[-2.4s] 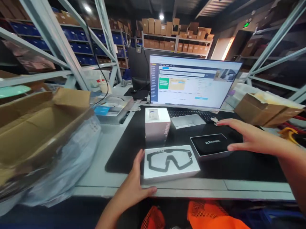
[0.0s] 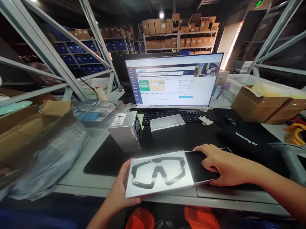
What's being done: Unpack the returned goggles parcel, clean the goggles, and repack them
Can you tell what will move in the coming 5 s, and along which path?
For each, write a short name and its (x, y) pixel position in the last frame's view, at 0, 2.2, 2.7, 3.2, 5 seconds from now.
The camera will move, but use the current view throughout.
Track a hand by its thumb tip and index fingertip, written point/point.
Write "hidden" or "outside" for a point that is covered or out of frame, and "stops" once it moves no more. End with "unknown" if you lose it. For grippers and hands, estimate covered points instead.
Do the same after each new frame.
silver box sleeve with goggles picture: (160, 173) (84, 154) (101, 136) (100, 141) (100, 141)
open silver box tray: (167, 123) (167, 125) (168, 134) (165, 127) (167, 123)
black zippered glasses case: (246, 143) (246, 143) (246, 143) (246, 143) (179, 153)
left hand: (141, 199)/(134, 160) (89, 165)/(44, 175) (109, 143)/(84, 144) (138, 163)/(138, 165) (175, 174)/(171, 136)
right hand: (213, 185)/(218, 174) (172, 132)/(167, 126) (175, 144)/(173, 147) (172, 134)/(169, 130) (190, 137)/(182, 139)

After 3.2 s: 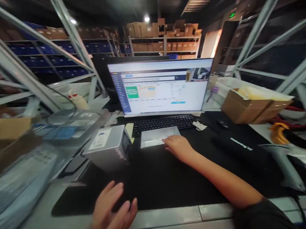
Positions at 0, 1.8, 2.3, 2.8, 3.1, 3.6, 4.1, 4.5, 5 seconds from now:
black zippered glasses case: (239, 149) (179, 174) (176, 158) (160, 148) (160, 155) (171, 175) (183, 162) (187, 168) (177, 158)
white protective pouch: hidden hidden hidden hidden (158, 150) (167, 171) (180, 157) (187, 156) (196, 135)
left hand: (130, 192)/(129, 200) (176, 201)/(169, 154) (177, 174)/(163, 140) (146, 145)/(151, 142) (157, 165)/(151, 151) (179, 189)/(177, 172) (175, 188)/(172, 184) (174, 186)/(172, 175) (176, 182)/(174, 172)
right hand: (168, 146)/(164, 142) (190, 154)/(181, 155) (188, 185)/(195, 191) (187, 170)/(195, 171) (188, 162)/(174, 157) (176, 162)/(175, 162) (186, 148)/(182, 150) (198, 143)/(189, 142) (204, 129)/(200, 129)

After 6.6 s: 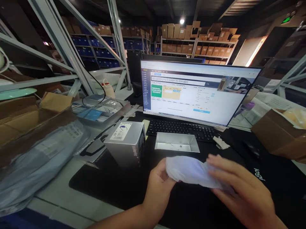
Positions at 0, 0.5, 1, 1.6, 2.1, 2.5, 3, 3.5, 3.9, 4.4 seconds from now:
white protective pouch: (196, 172) (193, 150) (199, 160) (207, 163) (219, 166) stops
purple goggles: (194, 172) (175, 149) (175, 183) (183, 163) (195, 146) (212, 143) (239, 126) (255, 131) (239, 143) (224, 171)
translucent white protective strip: hidden hidden (189, 182) (176, 160) (178, 195) (207, 207) (186, 192) (194, 154) hidden hidden
left hand: (184, 173)/(183, 164) (163, 148)/(162, 145) (167, 152)/(163, 151) (169, 152)/(166, 155) (175, 156)/(173, 165) (193, 188)/(194, 179) (196, 181)/(196, 183) (198, 162)/(195, 162) (203, 167)/(196, 125) (206, 178)/(211, 169)
right hand: (214, 184)/(211, 168) (221, 156)/(218, 156) (220, 171)/(218, 167) (198, 173)/(193, 168) (215, 151)/(210, 154) (233, 147)/(228, 147) (271, 139)/(262, 140) (295, 138)/(279, 138) (270, 142)/(256, 145) (267, 174)/(255, 169)

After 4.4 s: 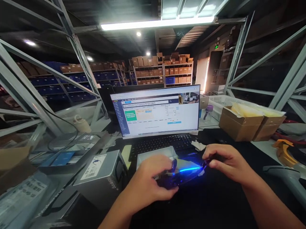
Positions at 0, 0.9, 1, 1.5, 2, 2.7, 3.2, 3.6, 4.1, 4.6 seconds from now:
purple goggles: (184, 172) (185, 163) (186, 163) (183, 160) (176, 152) (180, 150) (191, 162) (187, 157) (177, 154) (185, 159)
light grey cleaning cloth: (198, 146) (197, 146) (201, 140) (201, 142) (190, 161) (182, 161) (200, 154) (204, 146) (188, 164) (193, 151)
left hand: (175, 184)/(175, 174) (175, 171)/(173, 164) (175, 171)/(172, 163) (173, 169)/(170, 162) (173, 160)/(170, 155) (177, 162)/(174, 158) (187, 174)/(186, 170) (182, 168)/(181, 165) (178, 163)/(174, 160) (183, 169)/(182, 163)
right hand: (207, 162)/(204, 161) (199, 146)/(201, 146) (201, 144)/(204, 144) (207, 132)/(208, 135) (193, 147)/(187, 145) (197, 161)/(181, 165) (188, 159)/(192, 154) (201, 143)/(201, 140) (180, 169)/(185, 165) (190, 157)/(201, 158)

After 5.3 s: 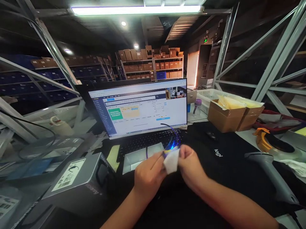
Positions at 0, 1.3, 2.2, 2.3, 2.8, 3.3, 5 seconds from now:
purple goggles: (170, 149) (168, 169) (152, 148) (150, 150) (156, 153) (157, 155) hidden
light grey cleaning cloth: (172, 160) (184, 168) (171, 160) (168, 163) (164, 157) (165, 158) (144, 158)
left hand: (167, 164)/(167, 158) (162, 169)/(164, 171) (152, 151)/(155, 145) (156, 152)/(154, 146) (163, 162)/(154, 145) (160, 164)/(154, 144) unknown
right hand: (170, 160)/(183, 160) (177, 170)/(194, 164) (169, 168)/(177, 176) (168, 173)/(175, 180) (169, 151)/(171, 152) (167, 157)/(170, 151) (151, 171)/(143, 162)

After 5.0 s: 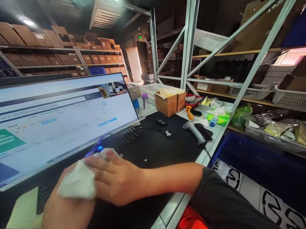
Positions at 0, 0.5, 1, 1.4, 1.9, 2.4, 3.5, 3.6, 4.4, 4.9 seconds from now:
purple goggles: hidden (91, 159) (96, 167) (105, 168) (105, 162) (94, 165) (107, 180) (100, 178) (117, 148) (112, 153)
light grey cleaning cloth: (81, 179) (78, 193) (116, 166) (110, 179) (102, 166) (139, 124) (120, 178) (119, 174) (122, 160) (111, 174)
right hand: (97, 188)/(82, 185) (92, 194)/(72, 194) (117, 162)/(107, 160) (108, 181)/(92, 181) (94, 175)/(98, 163) (131, 129)/(134, 123) (117, 180)/(113, 183) (110, 184)/(111, 183) (109, 158)/(117, 155) (97, 183)/(106, 176)

